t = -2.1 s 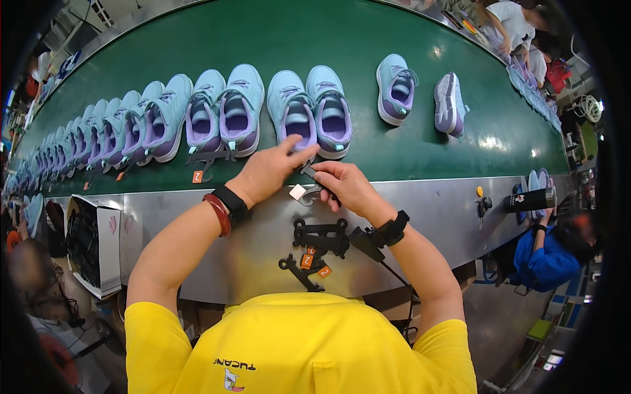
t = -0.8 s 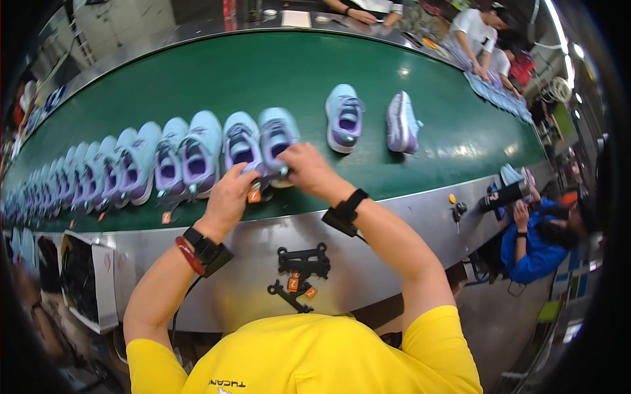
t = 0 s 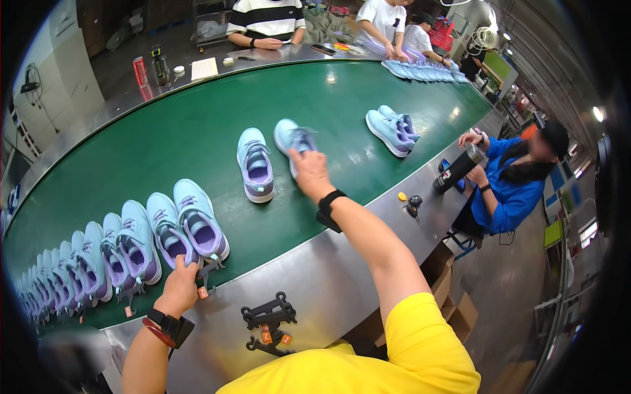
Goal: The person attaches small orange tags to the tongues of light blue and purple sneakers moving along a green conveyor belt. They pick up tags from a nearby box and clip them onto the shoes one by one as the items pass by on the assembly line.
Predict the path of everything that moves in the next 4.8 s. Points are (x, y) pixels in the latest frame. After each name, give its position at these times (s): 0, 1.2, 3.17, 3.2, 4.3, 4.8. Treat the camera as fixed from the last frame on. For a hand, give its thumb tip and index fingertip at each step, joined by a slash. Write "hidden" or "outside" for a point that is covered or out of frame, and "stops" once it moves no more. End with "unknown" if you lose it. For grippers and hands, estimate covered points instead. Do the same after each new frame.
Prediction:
light blue and purple sneaker: (255, 164) (255, 164) (233, 205) (233, 205) (244, 205) (239, 205)
light blue and purple sneaker: (294, 146) (279, 184) (279, 184) (279, 184) (282, 184) (281, 179)
black shoe hanger with orange tag: (208, 269) (196, 274) stops
black shoe hanger with orange tag: (268, 347) (275, 331) (291, 244) (291, 244) (267, 236) (271, 231)
left hand: (192, 285)/(194, 274) (238, 250)/(244, 229) (260, 244)/(260, 238) (260, 244)/(260, 239) (259, 248)/(267, 232) (260, 243)/(266, 232)
right hand: (296, 170)/(291, 151) (288, 342)/(280, 330) (306, 246)/(296, 238) (306, 245)/(296, 238) (291, 219)/(288, 206) (289, 222)/(290, 212)

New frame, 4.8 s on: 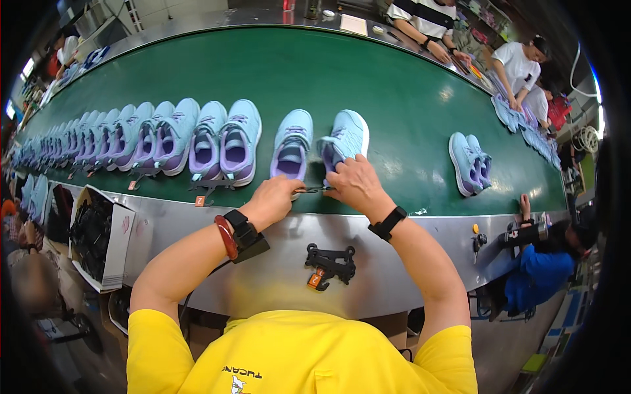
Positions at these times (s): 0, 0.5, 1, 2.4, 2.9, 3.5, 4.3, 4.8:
light blue and purple sneaker: (292, 148) (293, 136) (283, 132) (280, 138) stops
light blue and purple sneaker: (345, 146) (319, 145) stops
light blue and purple sneaker: (463, 164) (463, 164) (458, 159) (378, 158) (377, 149) (379, 150) (373, 152) (376, 144)
light blue and purple sneaker: (479, 161) (479, 161) (477, 154) (404, 155) (404, 155) (404, 155) (413, 158) (401, 152)
black shoe hanger with orange tag: (309, 190) (327, 190) (304, 187) (299, 179) stops
black shoe hanger with orange tag: (330, 266) (330, 266) (330, 266) (346, 258) (394, 216) (388, 206) (390, 186) (387, 190)
left hand: (289, 194)/(302, 188) (309, 200)/(314, 182) (286, 196)/(300, 181) (347, 186)/(362, 171) (365, 188)/(369, 182) (367, 199)/(383, 188) (370, 190)/(373, 186) (367, 194)/(378, 185)
right hand: (329, 191)/(336, 182) (362, 180)/(361, 157) (463, 186)/(476, 171) (355, 273)/(357, 260) (392, 221)/(389, 214) (389, 206)/(380, 204) (403, 194)/(410, 187) (398, 187)/(396, 174)

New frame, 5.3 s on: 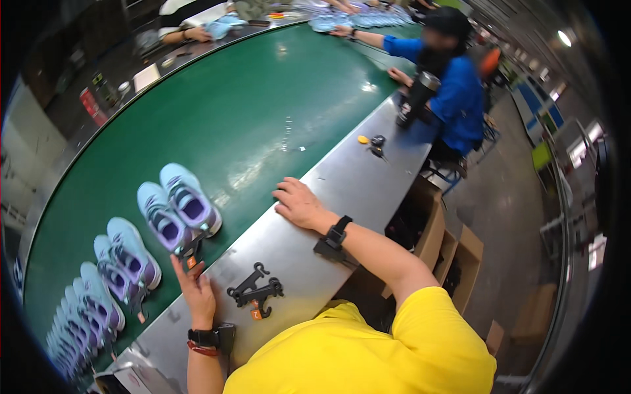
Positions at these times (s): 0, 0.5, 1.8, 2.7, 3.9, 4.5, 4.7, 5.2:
left hand: (201, 276)/(170, 255) (191, 274)/(163, 251) (190, 259)/(195, 249) (196, 261)/(200, 251) (189, 264)/(194, 257) (212, 267)/(215, 260) stops
right hand: (277, 207)/(276, 191) (279, 192)/(278, 195) (269, 188)/(266, 189) (273, 189)/(267, 188) (270, 189)/(267, 190) (292, 182)/(292, 184) (292, 182)/(293, 182) (291, 187)/(290, 187)

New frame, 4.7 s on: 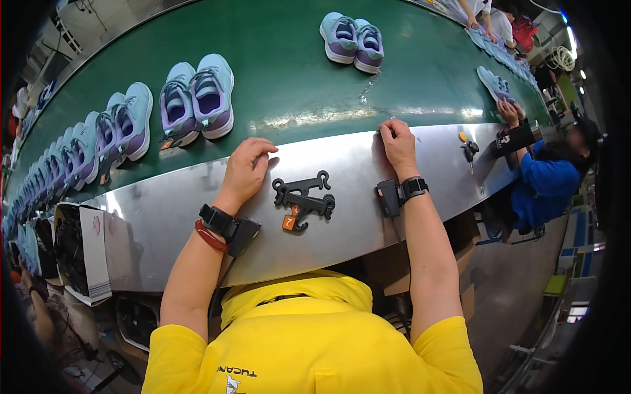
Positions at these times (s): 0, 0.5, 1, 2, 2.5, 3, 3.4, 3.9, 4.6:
light blue and purple sneaker: (338, 37) (338, 37) (338, 37) (338, 37) (338, 37) (321, 36) (297, 35) (305, 54) (298, 56)
light blue and purple sneaker: (367, 45) (367, 45) (367, 45) (367, 45) (367, 45) (367, 45) (367, 45) (367, 45) (342, 49)
black shoe hanger with orange tag: (306, 205) (306, 205) (312, 201) (322, 195) (357, 197) (360, 84) (341, 80) (326, 95) (322, 79)
left hand: (264, 157)/(272, 151) (262, 155)/(268, 152) (255, 150)/(262, 148) (266, 142)/(270, 141) (305, 81)/(314, 61) (314, 63)/(319, 55) (312, 76)/(315, 71) (301, 86)/(308, 78) (302, 86)/(308, 83)
right hand: (384, 126)/(384, 128) (379, 131)/(378, 132) (300, 223)/(288, 184) (330, 197)/(328, 184) (357, 202)/(361, 193) (367, 96)/(361, 92) (348, 88)/(343, 78) (333, 91)/(324, 94) (344, 83)/(349, 75)

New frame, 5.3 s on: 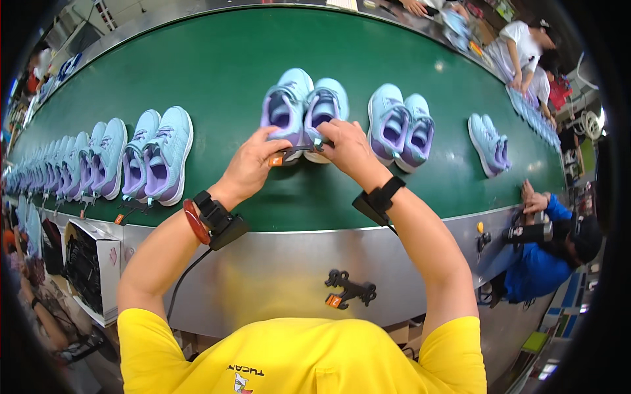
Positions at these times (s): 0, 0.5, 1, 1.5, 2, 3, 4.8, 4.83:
light blue and purple sneaker: (387, 122) (387, 122) (385, 118) (363, 111) (369, 116) (349, 126) (317, 123) (317, 123)
light blue and purple sneaker: (415, 131) (415, 131) (415, 131) (415, 131) (415, 131) (399, 130) (353, 132) (353, 132)
black shoe hanger with orange tag: (298, 151) (297, 168) stops
black shoe hanger with orange tag: (351, 290) (379, 288) (405, 243) (414, 193) (399, 195) (381, 167) hidden hidden
black shoe hanger with orange tag: hidden hidden (390, 283) (390, 283) (390, 283) (390, 283) (404, 276) (404, 277)
left hand: (277, 159)/(289, 146) (348, 164)/(370, 152) (369, 157)/(374, 152) (364, 170)/(369, 167) (360, 162)/(365, 157) (355, 169)/(358, 164) (433, 167)/(446, 152) (434, 167)/(447, 151)
right hand: (318, 152)/(320, 137) (361, 284)/(361, 269) (382, 246)/(379, 244) (391, 197)/(387, 190) (380, 193)/(375, 192) (389, 173)/(403, 165) (392, 285)/(397, 272) (392, 286)/(397, 274)

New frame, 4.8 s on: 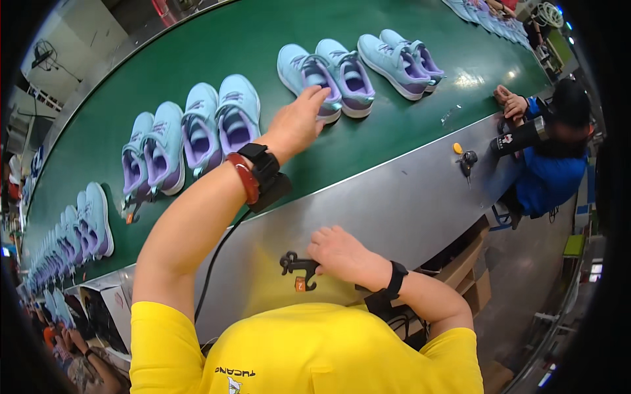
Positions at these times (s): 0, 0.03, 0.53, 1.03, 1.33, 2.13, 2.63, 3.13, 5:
light blue and purple sneaker: (308, 81) (308, 81) (305, 77) (297, 82) (288, 84) (285, 97) (278, 97) (279, 97) (274, 92)
light blue and purple sneaker: (345, 77) (345, 77) (345, 77) (345, 77) (345, 77) (321, 77) (324, 81) (324, 78) (309, 90)
light blue and purple sneaker: (390, 67) (390, 67) (390, 67) (390, 67) (390, 67) (390, 67) (390, 67) (390, 67) (373, 63)
black shoe hanger with orange tag: (304, 266) (304, 266) (351, 143) (351, 142) (332, 153) (325, 141) (307, 134) (307, 131) (282, 145)
black shoe hanger with orange tag: (300, 268) (300, 268) (300, 268) (300, 268) (300, 268) (300, 268) (300, 268) (300, 268) (402, 139)
left hand: (317, 120)/(327, 94) (321, 118)/(330, 92) (318, 132)/(322, 126) (320, 130)/(321, 126) (315, 131)/(316, 128) (311, 147)/(313, 139) (291, 143)/(295, 139) (289, 141)/(294, 137) (379, 114)/(383, 110)
right hand: (320, 270)/(319, 256) (320, 271)/(320, 257) (355, 157)/(354, 137) (352, 158)/(350, 139) (339, 162)/(331, 150) (358, 106)/(354, 84) (333, 133)/(339, 121) (335, 132)/(337, 121) (425, 137)/(420, 122)

